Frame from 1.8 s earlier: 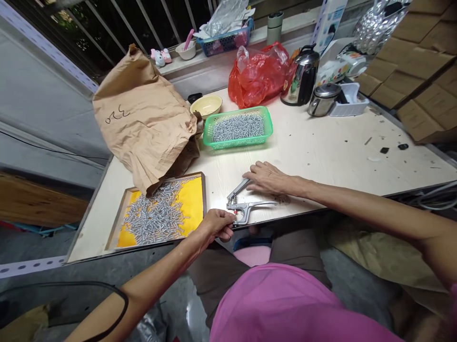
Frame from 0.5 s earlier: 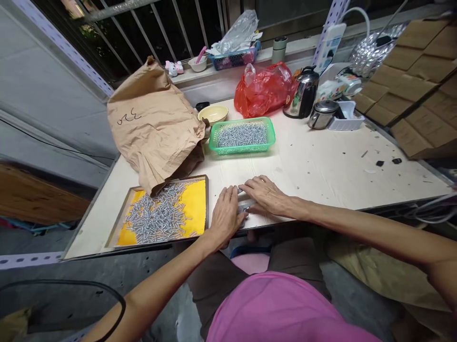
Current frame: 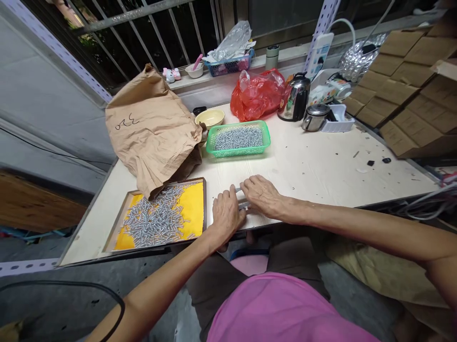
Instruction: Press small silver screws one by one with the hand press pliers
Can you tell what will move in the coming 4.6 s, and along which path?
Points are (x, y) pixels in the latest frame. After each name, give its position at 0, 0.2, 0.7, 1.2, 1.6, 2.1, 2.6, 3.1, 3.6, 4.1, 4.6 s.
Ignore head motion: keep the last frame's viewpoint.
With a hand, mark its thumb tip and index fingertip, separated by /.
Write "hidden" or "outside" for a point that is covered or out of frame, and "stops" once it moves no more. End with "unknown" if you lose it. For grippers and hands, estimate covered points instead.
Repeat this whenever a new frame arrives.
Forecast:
silver hand press pliers: (242, 201) (242, 202) (243, 198) (239, 197) (233, 199) stops
left hand: (242, 207)/(235, 189) (242, 206)/(238, 194) (244, 203)/(239, 195) (250, 208)/(249, 189) (255, 216)/(253, 201) (219, 213)/(220, 216) (219, 136)/(217, 139) (176, 207)/(178, 209) (175, 211)/(178, 212) (226, 207)/(225, 210) (232, 208)/(227, 215)
right hand: (248, 199)/(242, 189) (249, 195)/(244, 193) (249, 198)/(247, 194) (251, 186)/(249, 184) (250, 179)/(244, 177) (250, 205)/(242, 199) (248, 202)/(240, 197) (251, 207)/(245, 200) stops

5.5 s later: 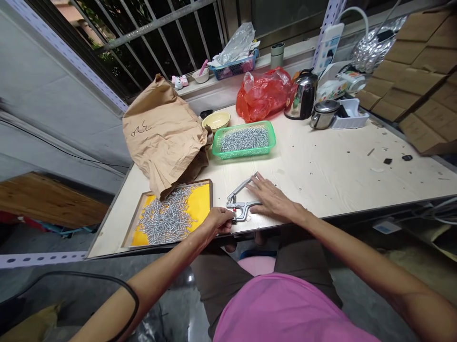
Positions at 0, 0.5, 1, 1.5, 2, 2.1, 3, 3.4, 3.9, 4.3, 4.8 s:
silver hand press pliers: (241, 202) (239, 203) (241, 203) (249, 197) (251, 196) (251, 196) (240, 208) (235, 212) (239, 209) (241, 203) (257, 197)
left hand: (238, 213)/(235, 218) (236, 214)/(233, 218) (240, 210)/(237, 199) (247, 207)/(245, 188) (253, 200)/(248, 199) (253, 199)/(248, 200) (272, 226)/(265, 209) (256, 233)/(257, 225) (213, 220)/(219, 220) (216, 213)/(219, 213) (226, 212)/(229, 214)
right hand: (252, 209)/(246, 187) (250, 208)/(241, 187) (249, 204)/(243, 192) (256, 207)/(251, 189) (253, 199)/(257, 195) (252, 199)/(257, 196) (249, 187)/(248, 186) (224, 207)/(228, 208) (251, 212)/(252, 209) (255, 206)/(254, 206) (273, 204)/(268, 202)

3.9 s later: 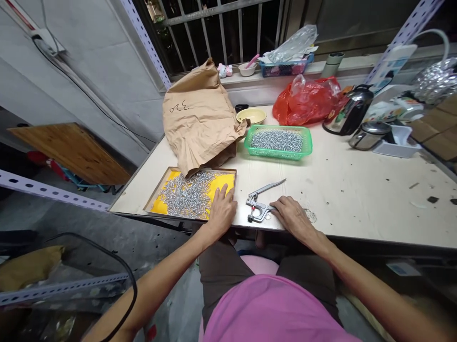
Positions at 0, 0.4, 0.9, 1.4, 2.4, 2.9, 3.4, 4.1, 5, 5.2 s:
silver hand press pliers: (260, 203) (264, 198) (284, 196) (281, 202) (263, 204) (265, 202) (264, 199) (264, 200) (261, 199) (263, 204)
left hand: (234, 207)/(239, 208) (239, 201)/(240, 201) (246, 202)/(248, 206) (245, 141)/(247, 138) (207, 191)/(208, 193) (257, 204)/(253, 206) (262, 206)/(254, 212) (259, 211)/(255, 215) stops
right hand: (272, 210)/(272, 207) (279, 204)/(276, 205) (301, 206)/(295, 203) (296, 216)/(292, 210) (278, 214)/(275, 210) (276, 206)/(275, 206) (275, 203)/(275, 204) (273, 209)/(270, 186) stops

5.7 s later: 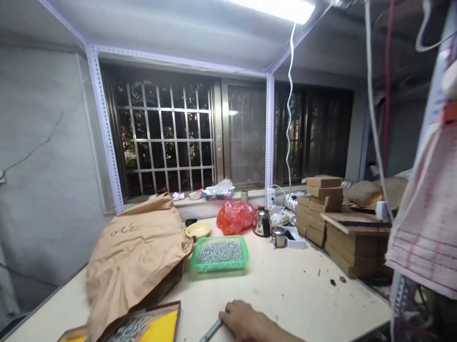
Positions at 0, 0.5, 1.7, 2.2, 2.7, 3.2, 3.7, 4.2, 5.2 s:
silver hand press pliers: (212, 334) outside outside outside outside outside outside outside (234, 329)
right hand: outside/(224, 322) outside/(225, 323) outside/(232, 317) outside/(230, 322) outside/(238, 333) outside (244, 329)/(244, 327) outside (250, 337)/(246, 339)

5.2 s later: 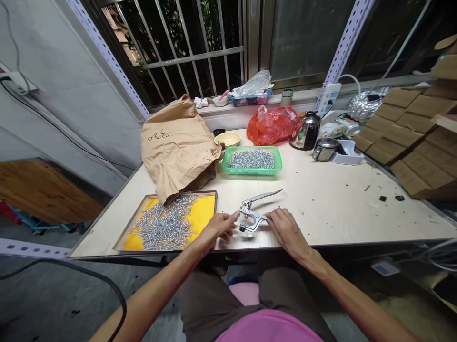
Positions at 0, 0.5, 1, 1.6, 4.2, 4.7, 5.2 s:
silver hand press pliers: (255, 214) (265, 213) (255, 227) (248, 220) stops
left hand: (239, 216)/(236, 225) (238, 201)/(233, 207) (197, 200)/(200, 202) (195, 235)/(196, 240) (241, 227)/(239, 228) (242, 227)/(240, 230) (245, 225)/(238, 234)
right hand: (269, 221)/(265, 220) (280, 222)/(272, 221) (270, 235)/(265, 230) (261, 226)/(258, 223) unknown

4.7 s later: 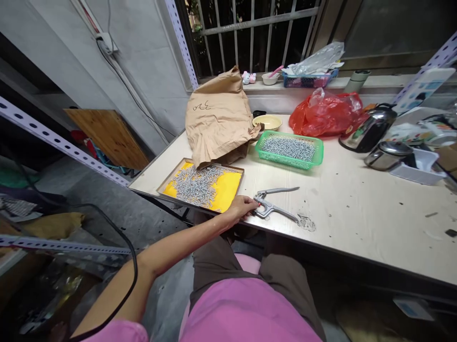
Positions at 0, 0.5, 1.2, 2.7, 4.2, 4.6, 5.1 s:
silver hand press pliers: (268, 204) (268, 201) (265, 198) (265, 199) (275, 201) (262, 201) (273, 189)
left hand: (260, 204)/(257, 206) (263, 202)/(254, 208) (259, 204)/(252, 207) (258, 204)/(253, 209) (275, 209)/(278, 199) (229, 184)/(231, 184) (217, 180)/(212, 184)

